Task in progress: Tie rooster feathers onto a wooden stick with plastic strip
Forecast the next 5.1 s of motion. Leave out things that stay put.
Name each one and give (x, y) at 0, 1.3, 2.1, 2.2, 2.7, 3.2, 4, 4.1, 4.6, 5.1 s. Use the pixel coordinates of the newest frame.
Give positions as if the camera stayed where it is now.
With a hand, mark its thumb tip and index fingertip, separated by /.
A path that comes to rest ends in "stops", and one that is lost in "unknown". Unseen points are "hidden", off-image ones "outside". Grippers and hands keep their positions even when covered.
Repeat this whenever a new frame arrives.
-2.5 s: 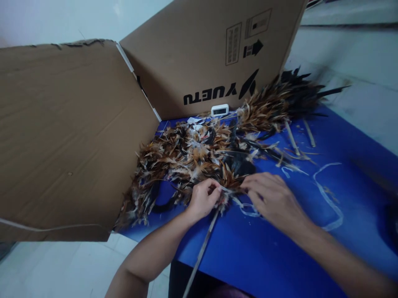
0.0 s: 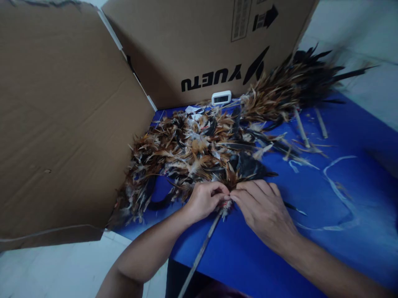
left hand: (230, 196)/(229, 198) (227, 196)/(227, 199) (230, 197)/(224, 193) (232, 198)/(223, 191) (230, 203)/(223, 194) (230, 200)/(228, 193) (228, 197)/(232, 198) (228, 197)/(229, 200) stops

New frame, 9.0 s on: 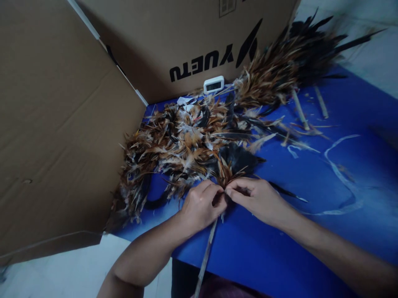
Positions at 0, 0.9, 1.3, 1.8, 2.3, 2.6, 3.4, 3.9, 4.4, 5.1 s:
left hand: (224, 196)/(225, 194) (221, 195)/(222, 198) (218, 197)/(221, 200) (221, 196)/(223, 198) (221, 194)/(224, 196) (220, 193)/(223, 194) (223, 190)/(221, 192) (224, 189)/(220, 188) stops
right hand: (231, 191)/(228, 197) (231, 192)/(227, 197) (232, 193)/(229, 199) (232, 191)/(231, 198) (237, 196)/(228, 192) (240, 189)/(231, 180) (231, 194)/(231, 198) (231, 195)/(232, 194) (228, 193)/(227, 194) (232, 193)/(228, 196)

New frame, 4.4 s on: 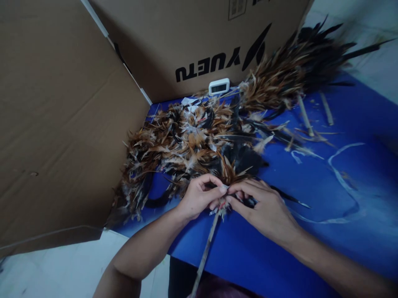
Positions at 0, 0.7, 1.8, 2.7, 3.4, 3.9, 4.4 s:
translucent plastic strip: (225, 190) (226, 190) (226, 195) (232, 197) stops
left hand: (228, 189)/(222, 189) (226, 188)/(222, 189) (228, 197)/(230, 199) (234, 199)/(234, 201) (235, 199)/(234, 202) (234, 202)/(236, 204) (234, 200)/(232, 201)
right hand: (231, 195)/(230, 196) (235, 195)/(231, 197) (232, 197)/(226, 198) (240, 194)/(233, 199) (237, 192)/(229, 194) (238, 195)/(231, 198) (237, 196)/(232, 200)

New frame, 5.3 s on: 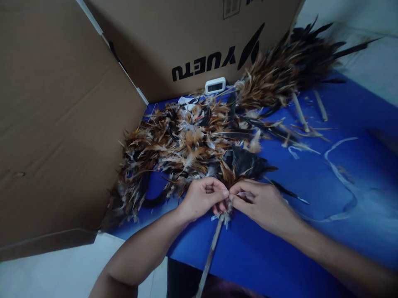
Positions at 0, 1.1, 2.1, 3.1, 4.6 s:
left hand: (234, 193)/(227, 194) (229, 196)/(225, 189) (223, 200)/(230, 196) (224, 196)/(226, 196) (235, 201)/(230, 200)

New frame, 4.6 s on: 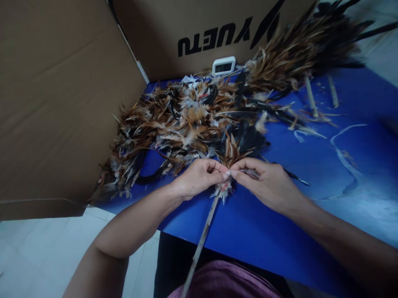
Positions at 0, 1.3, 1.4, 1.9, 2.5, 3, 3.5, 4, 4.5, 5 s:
wooden stick with feather bundle: (222, 187) (222, 189) (222, 189) (222, 190) (221, 191) (222, 190) (224, 188) (223, 189) (219, 186) (201, 140)
translucent plastic strip: (229, 173) (229, 175) (229, 175) (233, 175) (230, 173) (230, 176) (232, 179) (234, 181) (241, 174) (242, 151)
left hand: (236, 175)/(230, 176) (229, 172)/(227, 179) (230, 171)/(227, 179) (231, 180)/(228, 174) (225, 175)/(224, 178) (221, 177)/(217, 181) (218, 180)/(216, 184) (216, 180)/(220, 182) (214, 205)/(212, 204) (203, 148)/(201, 157)
right hand: (232, 171)/(231, 175) (235, 173)/(233, 180) (236, 173)/(233, 179) (238, 174)/(234, 179) (235, 172)/(232, 178) (241, 175)/(235, 178) (245, 177)/(238, 182) (250, 180)/(247, 187) (254, 182)/(251, 188) (274, 181)/(262, 184)

